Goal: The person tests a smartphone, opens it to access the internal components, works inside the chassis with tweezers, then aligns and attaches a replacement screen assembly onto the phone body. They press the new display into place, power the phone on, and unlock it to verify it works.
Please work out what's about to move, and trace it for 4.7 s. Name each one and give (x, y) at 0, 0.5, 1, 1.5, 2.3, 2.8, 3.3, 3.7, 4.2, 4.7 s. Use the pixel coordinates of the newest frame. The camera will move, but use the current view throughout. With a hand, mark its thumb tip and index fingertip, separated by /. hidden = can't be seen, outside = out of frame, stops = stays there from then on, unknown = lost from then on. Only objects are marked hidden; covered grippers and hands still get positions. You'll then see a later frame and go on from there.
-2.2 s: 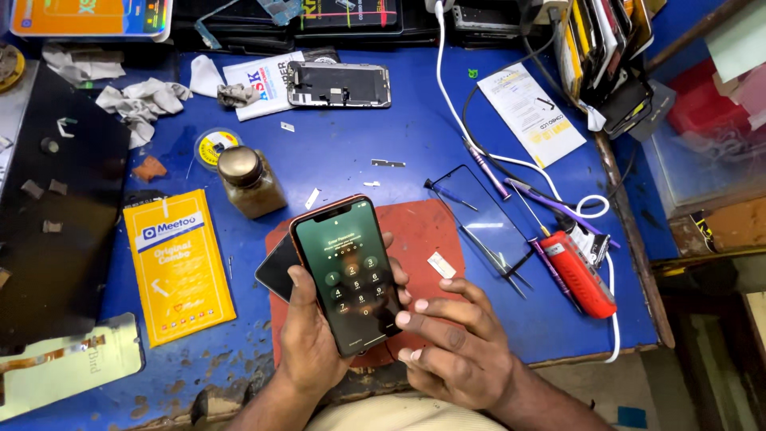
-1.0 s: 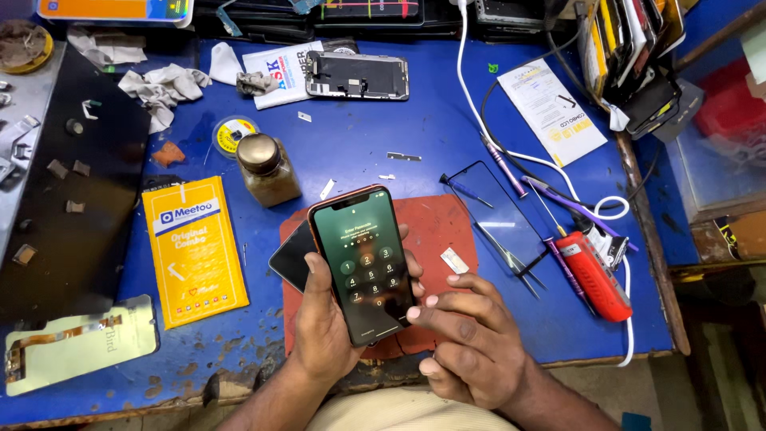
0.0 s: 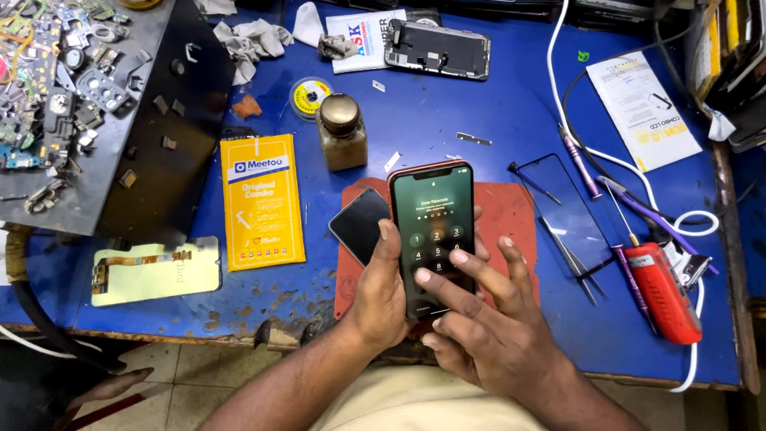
left hand: (375, 221)/(469, 211) (381, 226)/(463, 219) (374, 218)/(474, 212) (380, 229)/(467, 217) (373, 220)/(471, 214) (373, 215)/(466, 208) (372, 217)/(462, 205) (371, 218)/(462, 206) (383, 230)/(462, 229) (369, 214)/(470, 207)
right hand: (426, 334)/(452, 322) (429, 322)/(462, 308) (444, 330)/(470, 334) (434, 320)/(469, 305) (478, 322)/(514, 325) (464, 324)/(488, 313) (436, 324)/(464, 309) (432, 322)/(459, 304) (443, 298)/(483, 275) (459, 357)/(488, 353)

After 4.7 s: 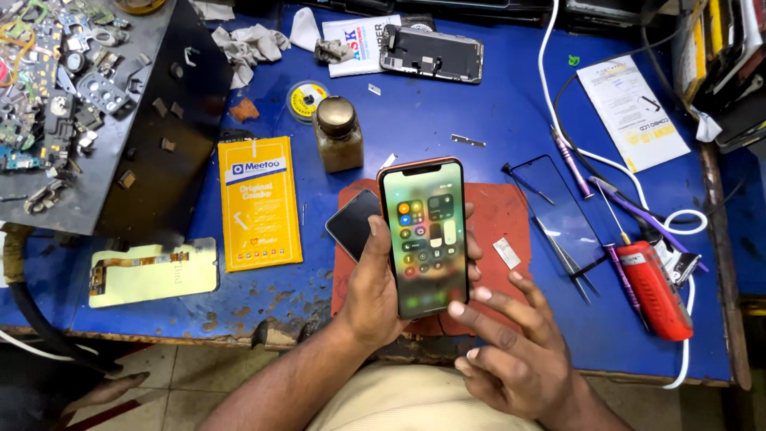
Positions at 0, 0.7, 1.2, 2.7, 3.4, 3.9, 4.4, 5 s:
red-edged smartphone with lit screen: (425, 238) (428, 239) (426, 239) (507, 350) hidden hidden hidden hidden
black smartphone with dark screen: (363, 230) (363, 230) (363, 230) (363, 230) (363, 230) (363, 230) (363, 230) (387, 246)
left hand: (365, 215)/(464, 207) (366, 215)/(465, 207) (368, 214)/(462, 207) (455, 285)/(519, 319) (389, 223)/(389, 197) unknown
right hand: (454, 355)/(482, 350) (455, 350)/(480, 347) (468, 317)/(498, 305) (570, 396)/(504, 280) unknown

